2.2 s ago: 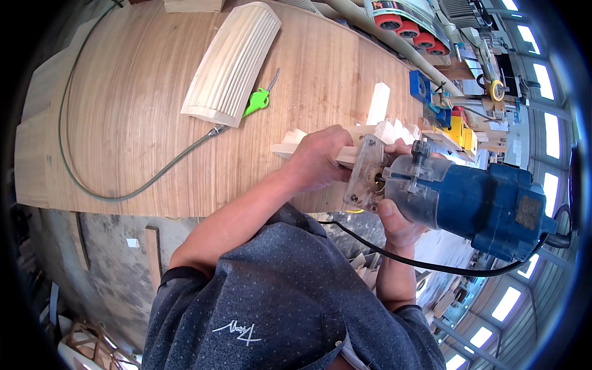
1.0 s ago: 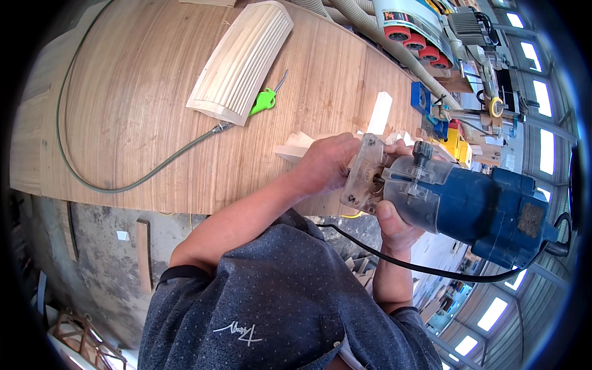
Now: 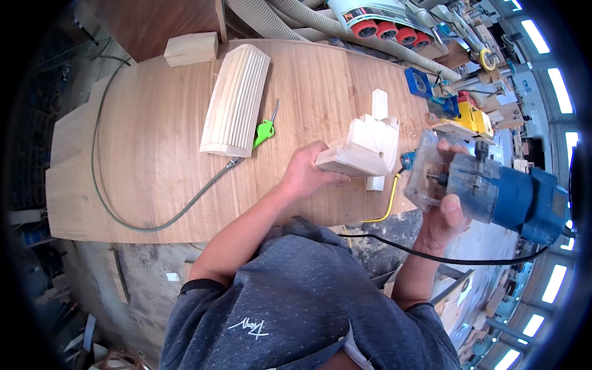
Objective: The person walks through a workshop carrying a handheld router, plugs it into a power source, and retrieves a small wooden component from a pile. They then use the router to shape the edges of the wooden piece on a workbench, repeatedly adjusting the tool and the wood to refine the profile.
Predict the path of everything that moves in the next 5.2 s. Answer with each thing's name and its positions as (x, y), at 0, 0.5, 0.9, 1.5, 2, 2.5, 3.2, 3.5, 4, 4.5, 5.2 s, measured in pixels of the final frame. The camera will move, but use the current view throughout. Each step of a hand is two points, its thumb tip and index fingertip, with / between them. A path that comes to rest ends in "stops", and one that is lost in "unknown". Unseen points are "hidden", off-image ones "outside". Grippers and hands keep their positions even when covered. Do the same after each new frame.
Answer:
blue trim router with black cord: (495, 192) (479, 221) (473, 217) (467, 212) (462, 211) (460, 210) (453, 207) (454, 209) (444, 204) (417, 206) (406, 195)
fluted wooden corner piece with hole: (363, 151) (330, 139) (326, 140) (329, 135) (329, 129) (332, 132) (339, 121) (360, 143) (336, 135) (352, 130) (352, 130)
left hand: (345, 177)/(333, 159) (341, 136)/(329, 122) (333, 127)/(319, 115) (320, 119)/(313, 103) (311, 119)/(307, 94) (311, 127)/(310, 95) (329, 132)/(319, 112) (335, 163)/(327, 139) (320, 152)/(315, 130) (357, 194)/(352, 186) (416, 213)/(406, 184)
right hand: (446, 199)/(461, 148) (449, 223)/(457, 190) (443, 218)/(457, 185) (439, 215)/(453, 183) (434, 214)/(451, 183) (428, 212)/(449, 182) (415, 201)/(443, 179) (424, 191)/(454, 175) (427, 179)/(464, 181) (420, 181)/(450, 183) (436, 204)/(422, 178)

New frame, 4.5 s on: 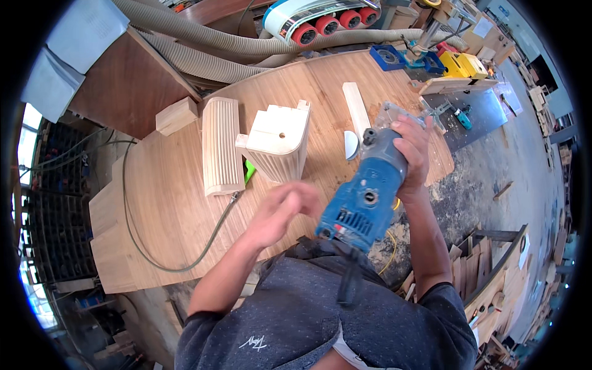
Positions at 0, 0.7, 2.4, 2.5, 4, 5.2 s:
blue trim router with black cord: (375, 181) (361, 175) (339, 158) (334, 156) (344, 163) (346, 167)
left hand: (298, 191)/(310, 186) (374, 189)/(363, 163) (356, 178)/(348, 161) (353, 177)/(344, 159) (359, 181)/(351, 162) (360, 181)/(359, 170)
right hand: (375, 154)/(398, 143) (399, 172)/(380, 151) (356, 162)/(359, 153) (355, 157)/(357, 152) (377, 142)/(369, 166) (394, 135)/(382, 132)

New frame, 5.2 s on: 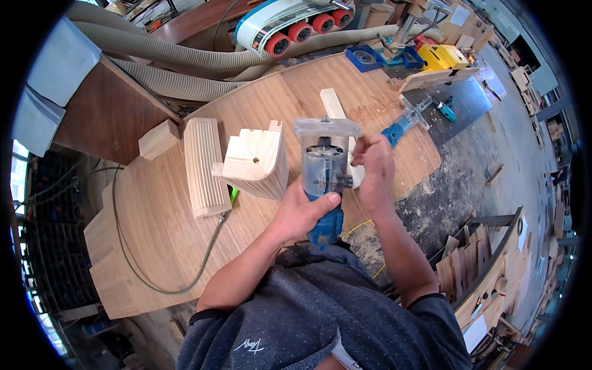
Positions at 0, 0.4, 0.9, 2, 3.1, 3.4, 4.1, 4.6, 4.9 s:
blue trim router with black cord: (324, 183) (333, 202) (332, 207) (332, 207) (329, 209) stops
left hand: (339, 196)/(338, 184) (346, 217)/(344, 200) (345, 224)/(341, 205) (347, 223)/(341, 204) (344, 228)/(339, 209) stops
right hand: (369, 146)/(357, 143) (365, 141)/(348, 131) (360, 151)/(343, 138) (362, 153)/(347, 139) (360, 156)/(341, 150) stops

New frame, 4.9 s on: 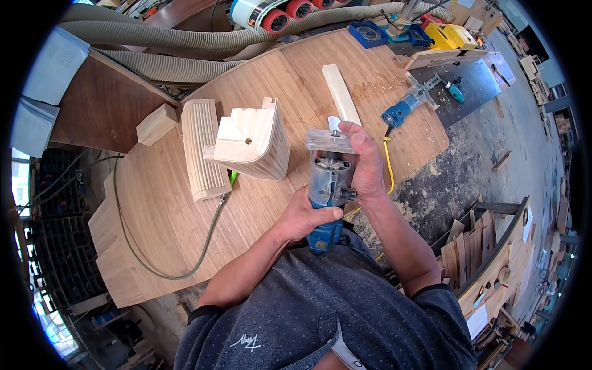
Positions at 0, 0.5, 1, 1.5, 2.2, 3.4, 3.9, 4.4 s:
blue trim router with black cord: (327, 191) (327, 191) (327, 193) (327, 193) (328, 193) (312, 180) (324, 180) (325, 176)
left hand: (341, 212)/(341, 192) (341, 212)/(341, 192) (343, 210)/(340, 191) (344, 211)/(340, 191) (345, 211)/(340, 189) (286, 162)/(312, 167) (311, 165)/(328, 174) (328, 173)/(327, 170)
right hand: (358, 135)/(339, 128) (357, 134)/(339, 127) (356, 133)/(341, 129) (356, 136)/(340, 130) (355, 135)/(341, 130) (332, 185)/(341, 170) (338, 186)/(345, 173) (349, 173)/(348, 187)

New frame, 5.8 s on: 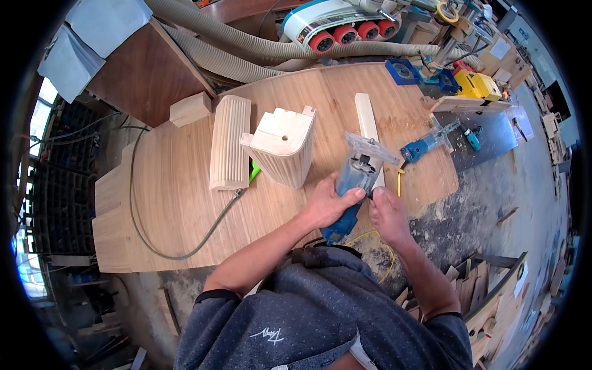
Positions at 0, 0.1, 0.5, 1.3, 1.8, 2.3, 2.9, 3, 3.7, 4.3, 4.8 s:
blue trim router with black cord: (352, 190) (352, 190) (365, 176) (417, 178) (446, 189) (469, 205) (467, 196) (460, 186) (418, 119) (405, 89) (392, 80)
fluted wooden corner piece with hole: (283, 146) (283, 146) (283, 146) (283, 146) (283, 146) (315, 176) (310, 132) (308, 134) (302, 120) (319, 122) (311, 125)
left hand: (363, 191)/(353, 180) (364, 198)/(350, 179) (379, 178)/(373, 172) (380, 217)/(383, 210) (249, 161)/(276, 174) (287, 164)/(293, 159) (297, 135)/(300, 125) (297, 137)/(302, 126) (315, 169)/(311, 152) (323, 164)/(311, 152) (326, 165)/(308, 153)
right hand: (377, 188)/(374, 205) (378, 189)/(376, 208) (395, 171)/(394, 176) (375, 178)/(403, 139) (396, 186)/(435, 150) (428, 195)/(466, 171) (420, 191)/(459, 159) (413, 184)/(453, 149) (372, 129)/(402, 92) (367, 108)/(383, 87) (356, 103)/(377, 76)

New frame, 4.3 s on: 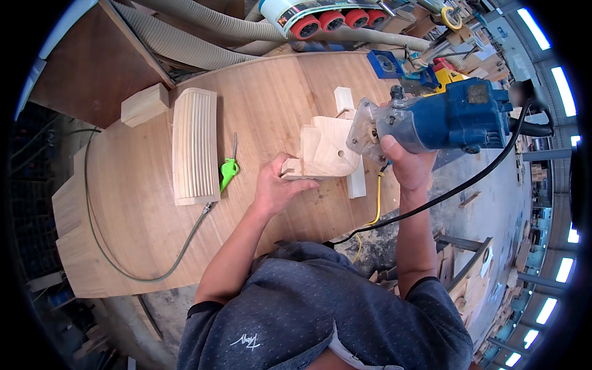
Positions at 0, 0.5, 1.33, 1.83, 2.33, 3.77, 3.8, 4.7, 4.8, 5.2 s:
blue trim router with black cord: (430, 123) (420, 110) (414, 91) (413, 85) hidden (416, 115) (417, 116) (419, 142) (418, 144) (417, 153)
fluted wooden corner piece with hole: (326, 150) (310, 150) (311, 155) (312, 153) (311, 153) (307, 152) stops
right hand: (385, 138)/(401, 110) (374, 131)/(395, 94) (374, 112)/(393, 80) (372, 106)/(390, 75) unknown

